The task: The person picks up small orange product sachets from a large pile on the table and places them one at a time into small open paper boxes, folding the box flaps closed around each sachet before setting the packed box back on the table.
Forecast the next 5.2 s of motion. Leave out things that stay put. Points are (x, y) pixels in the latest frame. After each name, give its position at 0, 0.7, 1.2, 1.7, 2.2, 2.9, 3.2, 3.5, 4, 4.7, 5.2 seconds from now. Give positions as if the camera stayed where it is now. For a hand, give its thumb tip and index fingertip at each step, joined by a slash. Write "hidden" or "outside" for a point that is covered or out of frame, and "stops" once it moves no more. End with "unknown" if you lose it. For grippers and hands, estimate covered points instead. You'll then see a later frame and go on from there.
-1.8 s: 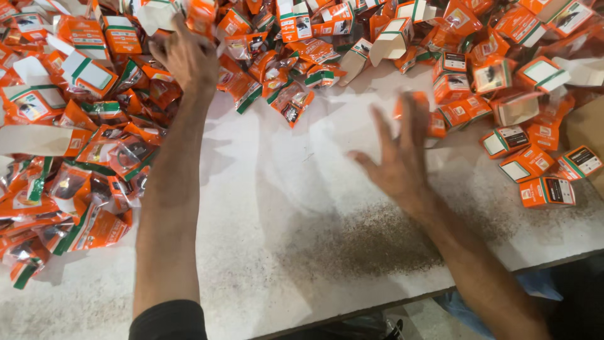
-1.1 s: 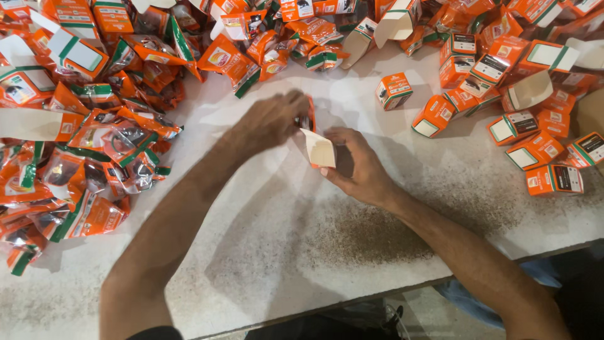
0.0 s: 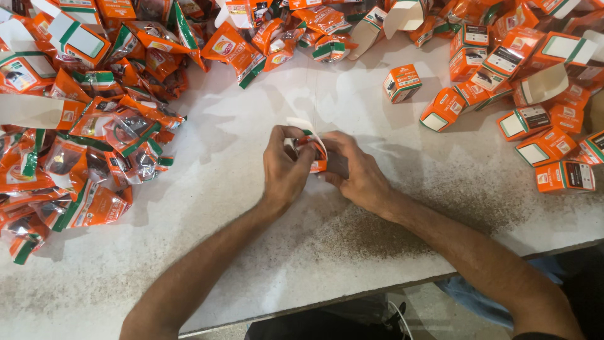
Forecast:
small orange paper box: (316, 156) (309, 158) (314, 159) (320, 161) (428, 68) stops
small orange paper box: (52, 113) (52, 113) (52, 113) (52, 113) (30, 108) (313, 150) (315, 162) (324, 159) (317, 160) (307, 160) (298, 163)
orange and green sachet: (235, 53) (235, 53) (235, 53) (235, 53) (235, 53) (238, 77) (268, 139) (307, 156) (312, 159) hidden hidden
left hand: (310, 147)/(301, 138) (309, 143)/(298, 151) (308, 173)/(315, 149) (306, 181)/(308, 177) (76, 110)/(55, 97) (241, 96)/(253, 70) (273, 160)/(274, 139) (307, 178)/(318, 153) (316, 154)/(302, 133) (299, 147)/(300, 148) (293, 154)/(298, 154)
right hand: (319, 176)/(326, 136) (319, 178)/(316, 152) (315, 176)/(332, 147) (321, 181)/(325, 144) (331, 146)/(351, 99) (319, 170)/(323, 134) (317, 178)/(319, 148) (321, 179)/(318, 148) (316, 180)/(316, 147) (313, 180)/(315, 147) (316, 182)/(305, 156)

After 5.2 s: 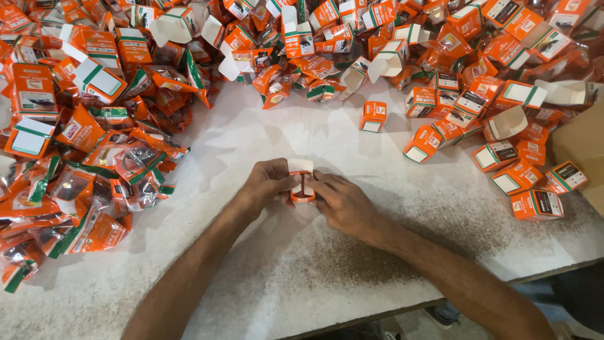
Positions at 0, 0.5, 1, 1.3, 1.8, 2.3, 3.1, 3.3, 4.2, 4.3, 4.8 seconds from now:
small orange paper box: (302, 186) (309, 186) (308, 176) (409, 91) hidden hidden hidden hidden hidden hidden hidden
small orange paper box: hidden hidden hidden hidden hidden hidden hidden hidden (334, 155) (343, 156) (339, 190)
left hand: (295, 179)/(300, 178) (306, 198)/(307, 181) (300, 207)/(301, 187) (301, 196)/(302, 176) (352, 212)/(346, 176) (358, 215)/(358, 172) (359, 212)/(379, 176) (350, 191)/(363, 154) (304, 162)/(307, 127) (311, 131)/(312, 93) (318, 151)/(324, 133)
right hand: (317, 205)/(308, 180) (315, 202)/(322, 179) (312, 196)/(304, 157) (396, 110)/(407, 74) outside (320, 7)/outside (372, 43)/(386, 33) (344, 41)/(365, 31) (339, 165)/(341, 145) (348, 169)/(355, 144) (343, 210)/(353, 173)

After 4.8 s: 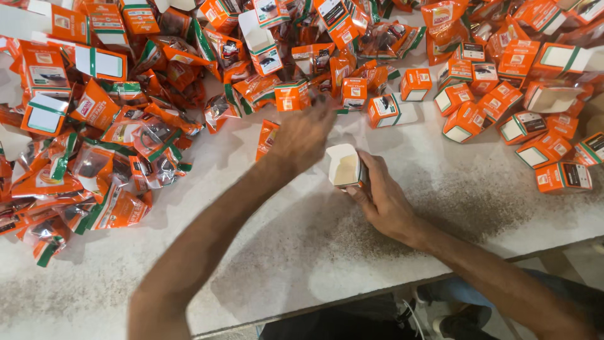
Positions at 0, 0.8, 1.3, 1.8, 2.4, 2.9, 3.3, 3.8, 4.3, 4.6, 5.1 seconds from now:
small orange paper box: (347, 168) (334, 183) (326, 189) (318, 186) (327, 192) (326, 191) (453, 134) (453, 149) stops
orange and green sachet: (319, 106) (326, 179) (325, 188) hidden hidden hidden hidden hidden hidden hidden hidden
small orange paper box: (384, 110) (384, 110) (384, 110) (384, 110) (384, 110) (384, 110) (384, 110) (350, 173) (345, 187) (340, 189) (333, 185)
orange and green sachet: (268, 140) (273, 139) (273, 139) (273, 139) (273, 139) (273, 139) (273, 139) (273, 139) (317, 184) (329, 188) (328, 186)
small orange paper box: (293, 96) (312, 101) (301, 99) stops
left hand: (325, 129)/(332, 110) (310, 204)/(326, 186) (322, 187)/(319, 179) (316, 185)/(310, 176) (322, 194)/(324, 174) (327, 222)/(327, 202) (355, 148)/(362, 122) (300, 184)/(304, 152) (308, 199)/(299, 200) (323, 198)/(326, 180) (325, 185)/(326, 170)
right hand: (351, 188)/(361, 150) (331, 203)/(329, 173) (328, 209)/(332, 173) (329, 208)/(327, 177) (335, 207)/(337, 188) (337, 213)/(330, 201) (391, 161)/(400, 150) (348, 189)/(361, 153) (340, 206)/(339, 177) (343, 205)/(335, 174) (334, 208)/(334, 170)

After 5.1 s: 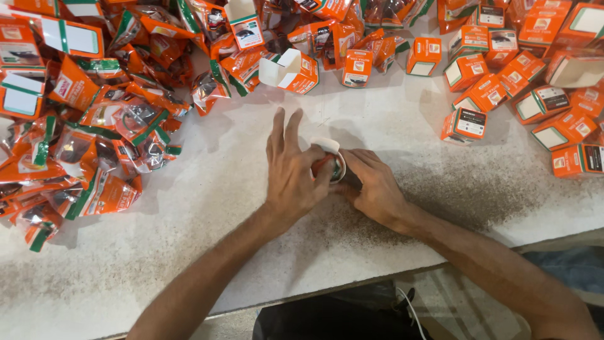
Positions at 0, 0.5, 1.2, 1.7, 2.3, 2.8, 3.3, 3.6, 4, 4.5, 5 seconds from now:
small orange paper box: (332, 166) (320, 163) (332, 164) (330, 167) (451, 75) stops
small orange paper box: (295, 72) (295, 72) (295, 72) (295, 72) (353, 150) (337, 159) (340, 161) (334, 158) (323, 159) (329, 161) (331, 163)
orange and green sachet: (210, 90) (210, 90) (210, 90) (210, 90) (210, 90) (268, 137) (337, 159) (331, 156) (317, 156) hidden hidden
left hand: (325, 166)/(326, 150) (319, 167)/(310, 158) (326, 184)/(325, 162) (326, 197)/(325, 178) (313, 157)/(335, 138) (264, 150)/(260, 128) (335, 179)/(334, 158) (326, 156)/(304, 124) (322, 162)/(316, 153) (317, 155)/(325, 138) (327, 184)/(323, 172)
right hand: (334, 189)/(335, 150) (336, 185)/(327, 153) (335, 182)/(346, 152) (342, 185)/(335, 174) (346, 163)/(354, 126) (334, 182)/(338, 145) (333, 185)/(334, 151) (333, 182)/(337, 141) (335, 178)/(329, 148) (334, 180)/(337, 153) (337, 178)/(346, 153)

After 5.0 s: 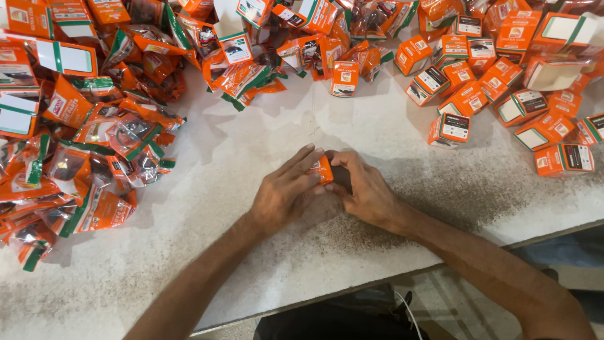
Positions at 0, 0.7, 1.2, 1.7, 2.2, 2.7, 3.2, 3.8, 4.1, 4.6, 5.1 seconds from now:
small orange paper box: (323, 170) (401, 66) stops
small orange paper box: (235, 48) (235, 43) (344, 140) (327, 157) (333, 167) (327, 163) (320, 163) (323, 166) (328, 168) (334, 148) (405, 95)
orange and green sachet: hidden hidden hidden (290, 107) (326, 165) (324, 159) (316, 159) hidden hidden hidden hidden
small orange paper box: (255, 9) (255, 9) (273, 32) (280, 62) (283, 76) (283, 76) (283, 76) (283, 76) (283, 76) (283, 76) (344, 153)
left hand: (320, 191)/(315, 179) (254, 45)/(206, 14) (302, 90)/(297, 51) (292, 116)/(296, 97) (331, 184)/(323, 159) (321, 161)/(303, 135) (317, 167)/(321, 156) (313, 157)/(313, 146) (323, 186)/(326, 164) (315, 166)/(321, 146) (328, 139)/(329, 120)
right hand: (330, 185)/(337, 160) (332, 163)/(351, 117) (337, 159)/(346, 130) (325, 176)/(333, 142) (330, 187)/(327, 152) (325, 186)/(330, 144) (329, 184)/(325, 152) (332, 184)/(333, 165) (335, 183)/(344, 155) (342, 167)/(342, 154) (340, 165)/(346, 129)

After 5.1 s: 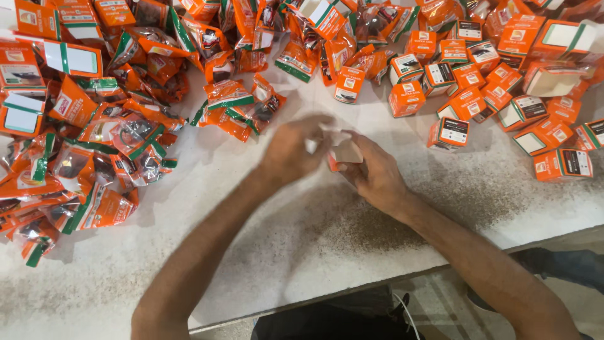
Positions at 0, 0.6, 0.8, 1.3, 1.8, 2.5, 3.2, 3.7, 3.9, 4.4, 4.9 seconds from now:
small orange paper box: (344, 155) (346, 167) (334, 166) (328, 162) (322, 165) (328, 170) (395, 91) hidden hidden hidden hidden
orange and green sachet: (266, 102) (328, 179) (328, 161) (324, 160) (319, 165) hidden hidden hidden hidden hidden hidden
small orange paper box: (323, 16) (323, 16) (323, 16) (323, 16) (323, 16) (323, 16) (323, 16) (344, 157) (329, 157) (326, 168) (326, 168)
orange and green sachet: (226, 121) (226, 121) (226, 121) (226, 121) (226, 121) (226, 121) (226, 121) (226, 121) (228, 119) (275, 151) (321, 164)
left hand: (329, 141)/(330, 122) (316, 185)/(318, 157) (323, 176)/(326, 154) (321, 156)/(305, 135) (311, 158)/(313, 159) (326, 181)/(329, 165) (317, 122)/(319, 99) (319, 152)/(334, 137) (237, 140)/(249, 116) (269, 162)/(274, 139) (320, 179)/(320, 165)
right hand: (341, 167)/(347, 131) (335, 182)/(335, 154) (328, 190)/(330, 154) (328, 187)/(332, 153) (327, 186)/(325, 155) (331, 185)/(335, 159) (368, 125)/(390, 94) (348, 160)/(345, 124) (326, 183)/(329, 141) (326, 189)/(330, 153) (327, 190)/(326, 154)

